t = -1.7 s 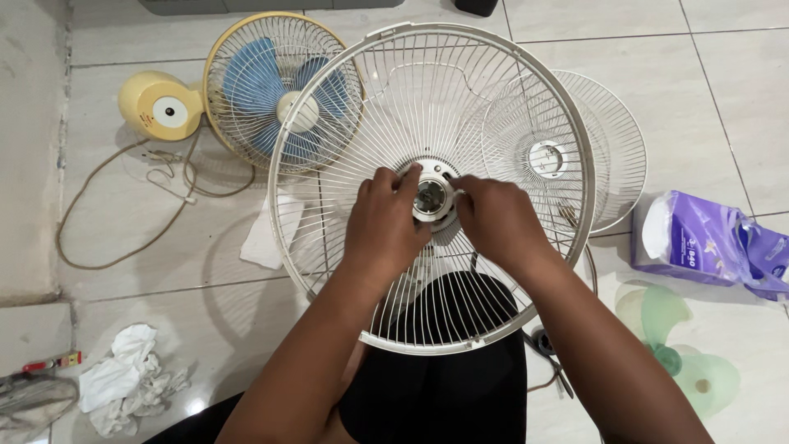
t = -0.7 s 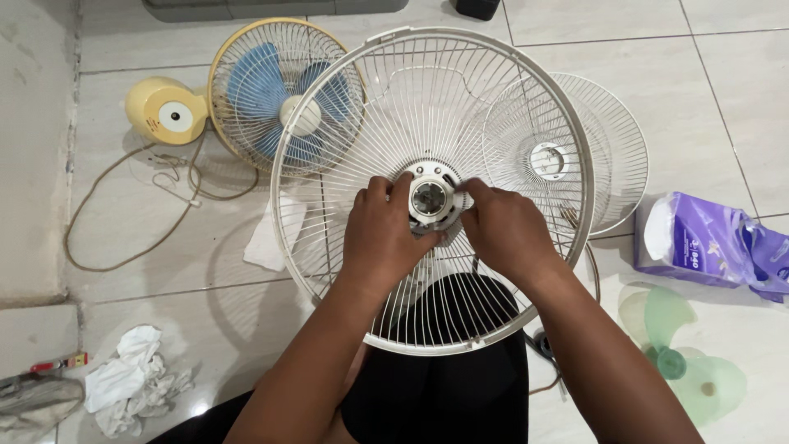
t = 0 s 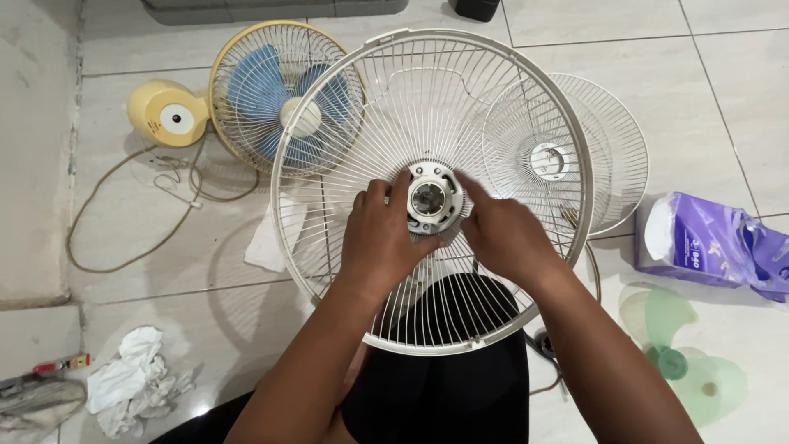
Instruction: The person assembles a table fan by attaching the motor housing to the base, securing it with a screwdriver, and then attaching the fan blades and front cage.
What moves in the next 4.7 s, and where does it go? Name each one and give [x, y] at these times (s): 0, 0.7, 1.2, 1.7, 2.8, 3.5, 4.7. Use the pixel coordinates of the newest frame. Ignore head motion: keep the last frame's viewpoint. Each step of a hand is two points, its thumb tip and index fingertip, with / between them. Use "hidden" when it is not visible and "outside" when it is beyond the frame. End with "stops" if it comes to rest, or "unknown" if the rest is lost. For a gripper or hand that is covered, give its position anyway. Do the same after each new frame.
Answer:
left hand: [442, 249]/[404, 173] [438, 250]/[405, 175] [439, 250]/[406, 176] [427, 226]/[420, 176] [304, 210]/[304, 195] stops
right hand: [470, 228]/[465, 185] [466, 226]/[463, 185] [465, 227]/[462, 205] [461, 217]/[457, 187] [422, 225]/[471, 190] [405, 199]/[459, 193] [412, 211]/[462, 196]

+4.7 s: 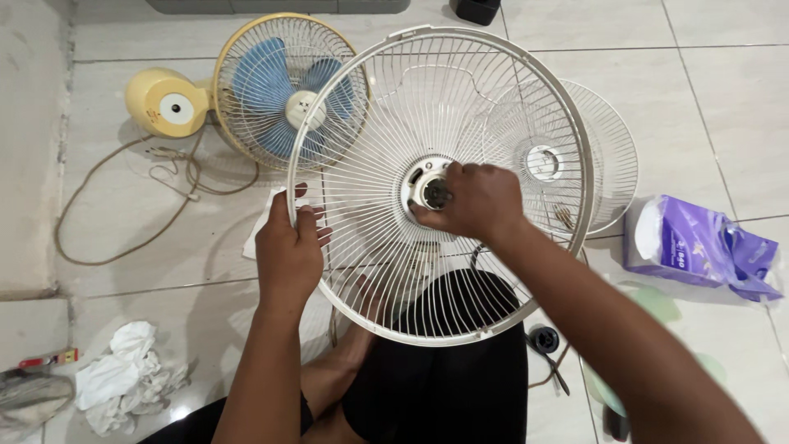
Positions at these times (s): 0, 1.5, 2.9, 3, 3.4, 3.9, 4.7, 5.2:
translucent green fan blade: [647, 323] [647, 323] [647, 323] [647, 323] [653, 346] [771, 267] [479, 214] [573, 207]
left hand: [307, 208]/[307, 191] [408, 219]/[378, 165] [444, 244]/[437, 200] [443, 246]/[437, 202] [438, 249]/[431, 210] [431, 235]/[421, 201] [311, 229]/[310, 183] [367, 164]/[388, 153]
right hand: [412, 211]/[460, 198] [446, 250]/[469, 204] [605, 316]/[628, 310] [643, 346]/[676, 351] [637, 381]/[631, 382] [729, 321]/[726, 309] [563, 254]/[560, 238] [639, 281]/[635, 269]

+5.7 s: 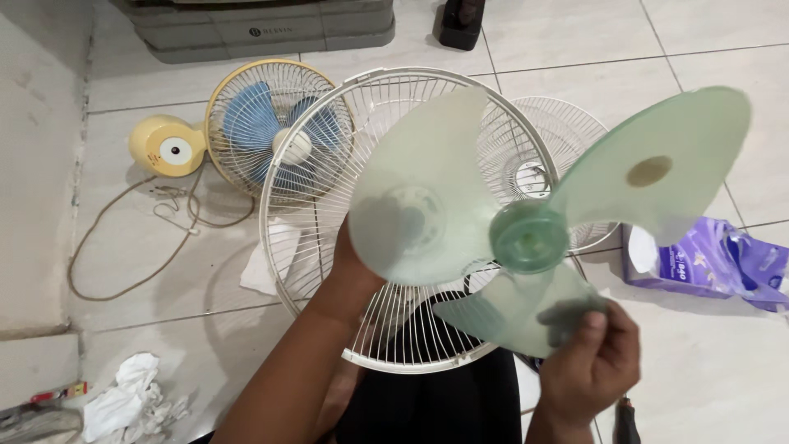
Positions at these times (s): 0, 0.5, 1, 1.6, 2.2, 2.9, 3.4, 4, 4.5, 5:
translucent green fan blade: [528, 237] [446, 243] [515, 215] [557, 211] [498, 263] [446, 222] [429, 227] [438, 236] [435, 233] [431, 230]
left hand: [410, 222]/[411, 205] [408, 215]/[409, 195] [375, 219]/[368, 191] [523, 316]/[528, 259] [522, 340]/[514, 279] [339, 227]/[295, 163] [415, 274]/[419, 205] [418, 259]/[426, 199] stops
right hand: [598, 311]/[591, 303] [519, 311]/[516, 297] [583, 285]/[573, 270] [473, 260]/[453, 238] [475, 273]/[453, 256] [515, 276]/[509, 269] [502, 292]/[502, 284] [527, 325]/[525, 318] [513, 324]/[515, 291] [503, 315]/[499, 277]

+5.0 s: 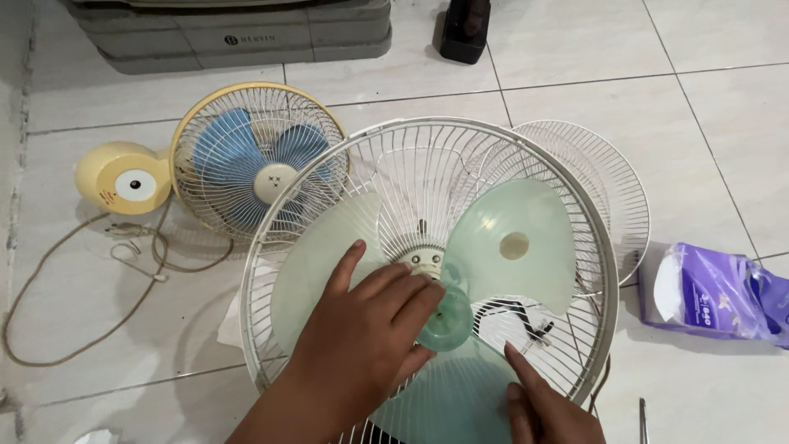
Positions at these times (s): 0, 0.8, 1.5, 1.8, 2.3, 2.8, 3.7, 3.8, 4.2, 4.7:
translucent green fan blade: [444, 317] [444, 313] [443, 306] [443, 310] [448, 296] [443, 287] [446, 293] [446, 293] [442, 291] [438, 283]
left hand: [428, 359]/[437, 292] [426, 352]/[438, 289] [435, 376]/[433, 325] [419, 380]/[419, 355] [429, 320]/[431, 291] [431, 308]/[430, 283] [440, 317]/[439, 294] [438, 317]/[438, 294] [421, 292]/[427, 296] [418, 282]/[422, 281]
right hand: [515, 388]/[511, 346] [510, 390]/[509, 344] [505, 371]/[508, 321] [484, 337]/[474, 308] [483, 287]/[469, 290] [479, 279]/[465, 287] [471, 290]/[451, 296] [469, 290]/[450, 294] [466, 274]/[444, 288] [460, 271]/[440, 283]

